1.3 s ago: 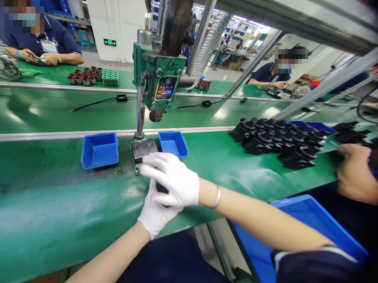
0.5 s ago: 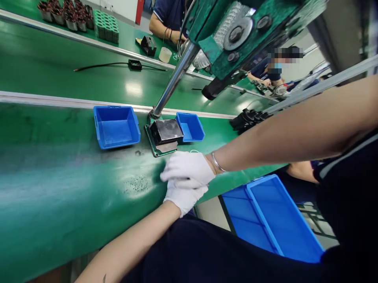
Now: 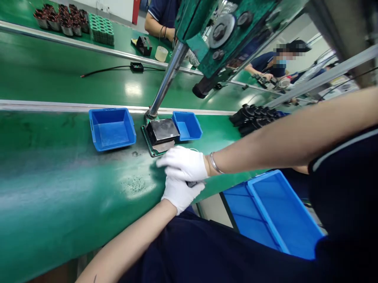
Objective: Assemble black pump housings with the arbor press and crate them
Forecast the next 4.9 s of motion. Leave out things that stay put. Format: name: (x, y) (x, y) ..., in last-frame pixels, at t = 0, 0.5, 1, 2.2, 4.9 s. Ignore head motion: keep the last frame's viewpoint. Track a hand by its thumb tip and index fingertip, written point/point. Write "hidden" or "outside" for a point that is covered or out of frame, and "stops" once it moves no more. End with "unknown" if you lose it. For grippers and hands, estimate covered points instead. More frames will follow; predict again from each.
black pump housing body: (191, 184) (193, 171) (202, 171) (193, 175) hidden
white O-ring: (193, 152) (193, 152) (193, 152) (179, 169) hidden
left hand: (197, 181)/(188, 164) (204, 182)/(181, 155) (204, 180)/(180, 155) (181, 175)/(185, 171) unknown
right hand: (164, 167)/(158, 162) (242, 166)/(217, 167) (227, 166)/(210, 154) (200, 178)/(194, 168) (244, 180)/(227, 177)

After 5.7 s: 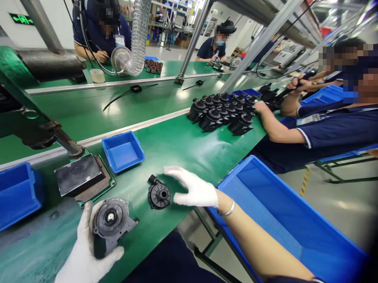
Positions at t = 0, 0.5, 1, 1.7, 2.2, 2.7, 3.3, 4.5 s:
black pump housing body: (112, 222) (115, 218) (103, 232) (98, 234) (96, 235) (103, 232) (73, 233) (69, 165)
black pump cover with spout: (158, 194) (147, 193) (110, 215) (110, 214) (109, 215) (115, 209) (73, 212) (66, 152)
left hand: (116, 239)/(85, 205) (121, 242)/(95, 198) (117, 250)/(105, 200) (119, 250)/(107, 204) (116, 248)/(106, 211) (121, 245)/(111, 197) (84, 237)/(52, 200) (82, 173)/(55, 147)
right hand: (173, 196)/(165, 173) (143, 195)/(138, 185) (103, 226)/(92, 207) (103, 224)/(95, 204) (102, 223)/(93, 203) (101, 222)/(88, 205) (102, 164)/(90, 133) unknown

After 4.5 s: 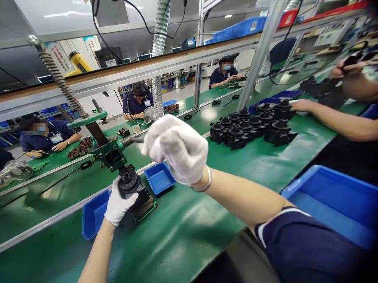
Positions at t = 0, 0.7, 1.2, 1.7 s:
black pump housing body: (130, 188) (131, 198) (159, 207) (189, 216)
black pump cover with spout: (128, 180) (129, 189) (159, 197) (189, 206)
arbor press lever with red knob: (141, 140) (142, 113) hidden hidden
left hand: (137, 193)/(123, 177) (138, 207)/(124, 185) unknown
right hand: (167, 149)/(161, 171) (170, 148)/(164, 121) unknown

